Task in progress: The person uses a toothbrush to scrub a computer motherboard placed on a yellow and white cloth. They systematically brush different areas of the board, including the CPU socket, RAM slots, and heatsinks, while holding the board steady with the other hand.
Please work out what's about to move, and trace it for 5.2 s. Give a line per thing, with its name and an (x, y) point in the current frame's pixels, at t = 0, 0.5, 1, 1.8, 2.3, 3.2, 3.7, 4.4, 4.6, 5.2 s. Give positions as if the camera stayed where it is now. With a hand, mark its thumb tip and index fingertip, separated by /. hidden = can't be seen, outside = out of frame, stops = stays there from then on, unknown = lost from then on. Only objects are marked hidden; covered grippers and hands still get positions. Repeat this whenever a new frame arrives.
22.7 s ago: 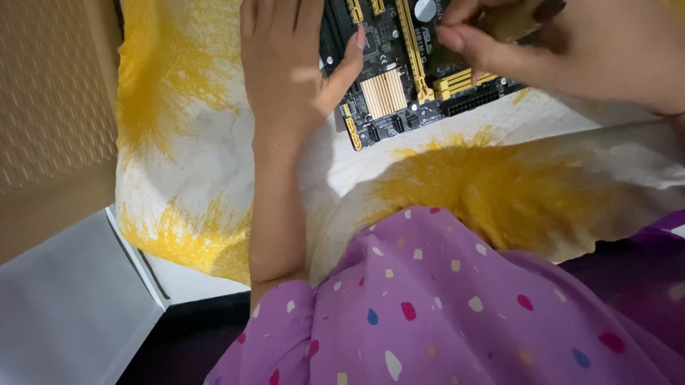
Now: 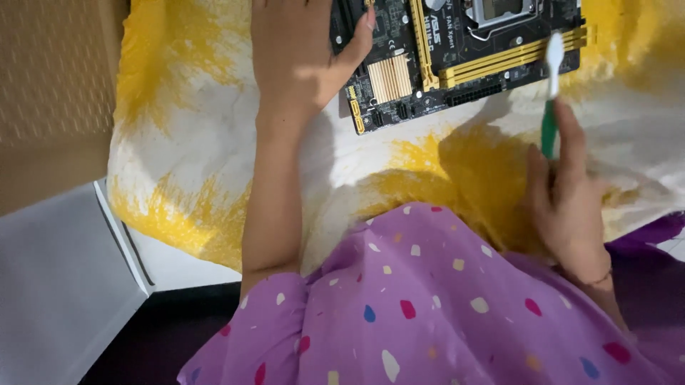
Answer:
green and white toothbrush: (551, 103) (478, 123) (473, 124) (490, 115) (469, 129) (550, 92) (485, 112) (528, 97) (486, 118) (391, 133)
right hand: (538, 157)/(559, 105) (476, 174)/(483, 121) (468, 177)/(480, 121) (487, 166)/(493, 114) (466, 178)/(478, 128) (528, 146)/(559, 93) (479, 167)/(490, 111) (511, 147)/(536, 95) (476, 170)/(494, 120) (405, 182)/(405, 133)

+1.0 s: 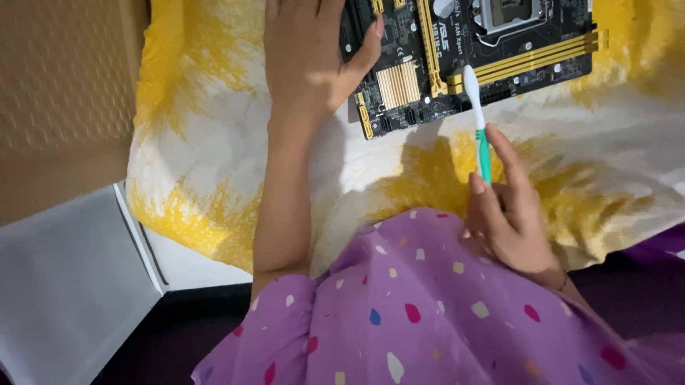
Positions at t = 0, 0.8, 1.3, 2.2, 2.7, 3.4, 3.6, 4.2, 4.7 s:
green and white toothbrush: (481, 130) (498, 121) (477, 135) (559, 98) (493, 118) (537, 102) (494, 123) (398, 139) (305, 201)
left hand: (378, 18)/outside (377, 18)/outside (376, 20)/outside (374, 20)/outside (374, 20)/outside (369, 19)/outside (366, 18)/outside (283, 58)/outside (162, 198)/(114, 175)
right hand: (476, 182)/(488, 127) (495, 172)/(502, 120) (474, 183)/(486, 134) (537, 152)/(569, 99) (487, 173)/(498, 117) (520, 153)/(545, 101) (485, 175)/(502, 126) (413, 187)/(412, 139) (334, 225)/(314, 196)

